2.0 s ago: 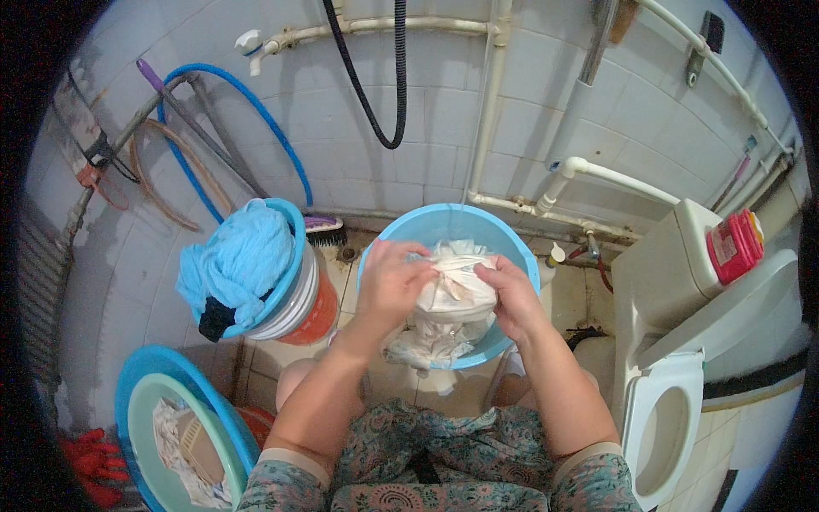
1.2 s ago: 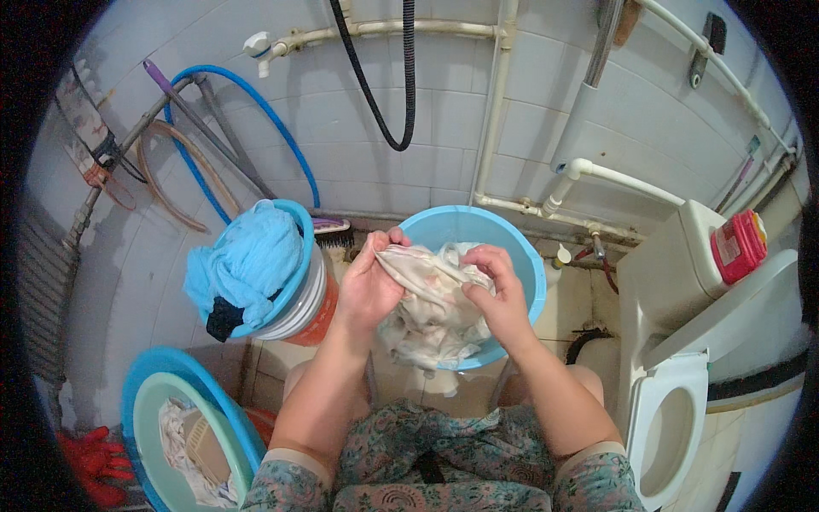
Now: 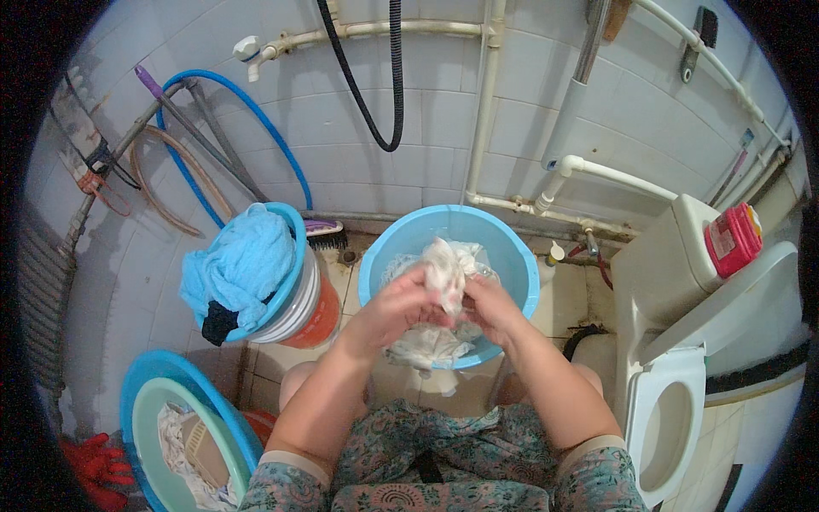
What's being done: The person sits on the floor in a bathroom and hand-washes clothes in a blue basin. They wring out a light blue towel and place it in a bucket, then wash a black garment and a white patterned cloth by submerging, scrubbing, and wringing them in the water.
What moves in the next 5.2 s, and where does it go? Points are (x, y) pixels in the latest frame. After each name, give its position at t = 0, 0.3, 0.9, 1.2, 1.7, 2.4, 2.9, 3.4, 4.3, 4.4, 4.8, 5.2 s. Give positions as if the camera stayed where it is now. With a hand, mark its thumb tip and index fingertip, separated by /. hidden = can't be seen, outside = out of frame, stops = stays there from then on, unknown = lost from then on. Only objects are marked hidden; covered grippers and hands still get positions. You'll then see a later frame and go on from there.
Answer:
left hand: (431, 290)/(446, 282) (428, 269)/(427, 261) (411, 252)/(411, 253) (434, 268)/(431, 267) (420, 269)/(410, 260) (401, 251)/(416, 244) (375, 242)/(408, 232) (400, 264)/(394, 252) (449, 299)/(444, 290) (447, 290)/(442, 282) (438, 289)/(436, 279) (389, 252)/(398, 246)
right hand: (463, 268)/(450, 279) (480, 264)/(469, 254) (465, 277)/(470, 259) (446, 290)/(448, 281) (486, 274)/(484, 261) (475, 264)/(488, 250) (450, 294)/(451, 275) (449, 302)/(451, 295) (494, 255)/(489, 249) (490, 256)/(486, 251) (479, 266)/(470, 262) (445, 291)/(452, 264)

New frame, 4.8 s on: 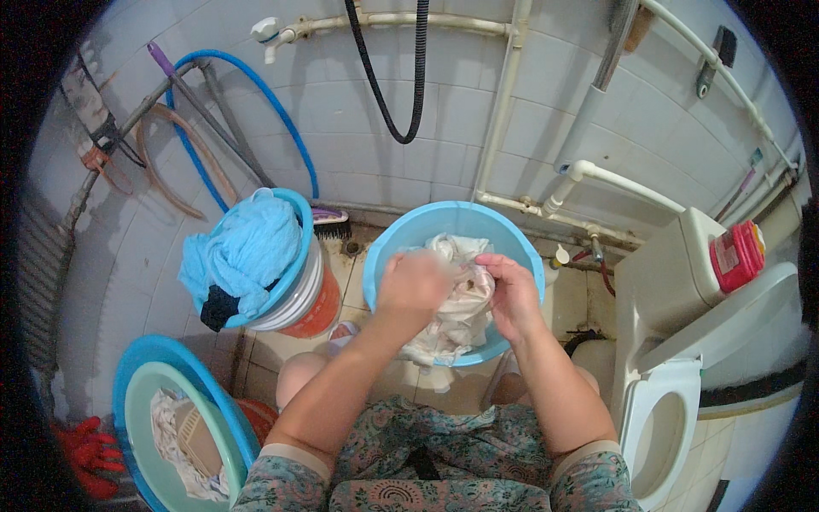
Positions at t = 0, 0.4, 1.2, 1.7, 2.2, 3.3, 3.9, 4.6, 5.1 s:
white patterned cloth: (461, 300) (435, 295) (457, 292) (444, 285) (434, 293) (448, 285) (447, 269) (431, 270) (463, 266)
left hand: (445, 285)/(444, 275) (400, 245)/(409, 240) (432, 272)/(432, 256) (381, 229)/(380, 224) (409, 246)/(412, 237) (341, 229)/(346, 222) (295, 210)/(314, 202) (340, 206)/(355, 184) (381, 235)/(378, 220)
right hand: (488, 265)/(479, 260) (453, 288)/(462, 261) (500, 253)/(485, 242) (511, 236)/(524, 230) (470, 257)/(465, 257) (549, 237)/(544, 225) (593, 230)/(592, 215) (437, 295)/(441, 293) (583, 215)/(570, 209)

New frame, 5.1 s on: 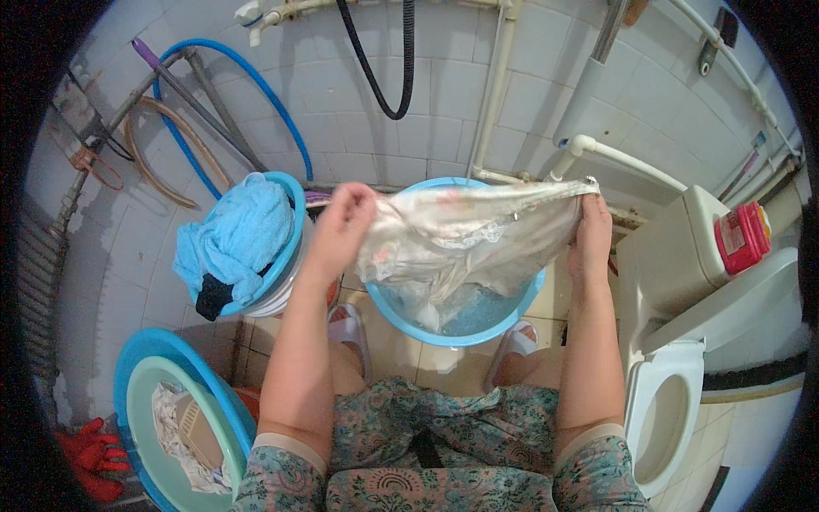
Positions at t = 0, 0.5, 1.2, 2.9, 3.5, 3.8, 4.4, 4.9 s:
white patterned cloth: (461, 243) (455, 243) (397, 247) (456, 269) (464, 268) (433, 264) (431, 261) (450, 258)
left hand: (375, 213)/(372, 197) (381, 222)/(395, 209) (285, 207)/(334, 178) (411, 278)/(411, 265) (451, 278)/(456, 269) (402, 222)/(428, 218) (403, 242)/(427, 225) (403, 255)/(378, 251)
right hand: (584, 190)/(571, 184) (560, 200)/(554, 195) (452, 260)/(460, 257) (492, 234)/(482, 225) (482, 230)/(489, 216) (486, 221)/(498, 203) (458, 296)/(460, 288) (539, 205)/(534, 209)

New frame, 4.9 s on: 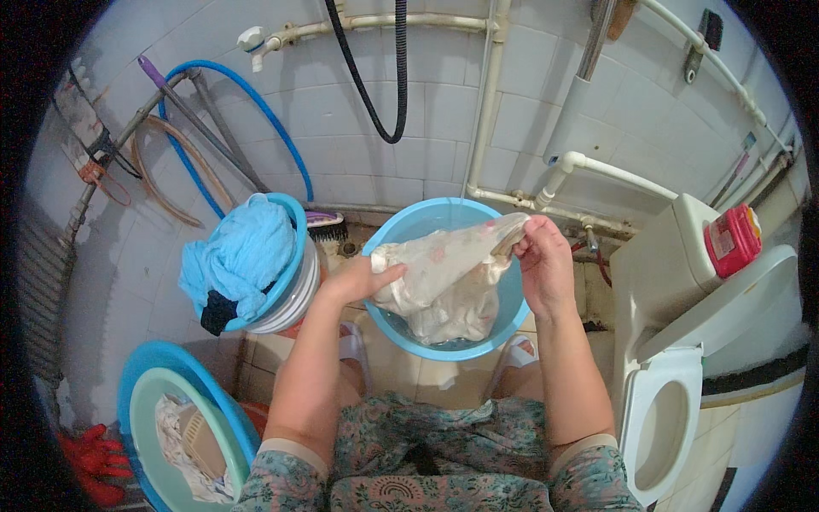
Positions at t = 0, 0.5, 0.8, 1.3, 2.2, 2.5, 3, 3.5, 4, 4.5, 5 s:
left hand: (401, 273)/(378, 269) (441, 256)/(435, 255) (403, 235)/(414, 230) (417, 245)/(422, 234) (414, 241)/(433, 238) (415, 237)/(439, 237) (429, 255)/(437, 252) (421, 252)/(420, 238) (437, 250)/(440, 249) (391, 223)/(416, 225) (428, 244)/(434, 238)
right hand: (528, 224)/(523, 227) (497, 235)/(494, 237) (557, 224)/(551, 226) (444, 290)/(452, 280) (489, 251)/(487, 243) (453, 276)/(449, 268) (475, 298)/(475, 295) (523, 246)/(527, 243) (494, 248)/(495, 236) (472, 265)/(474, 252) (459, 283)/(454, 275)

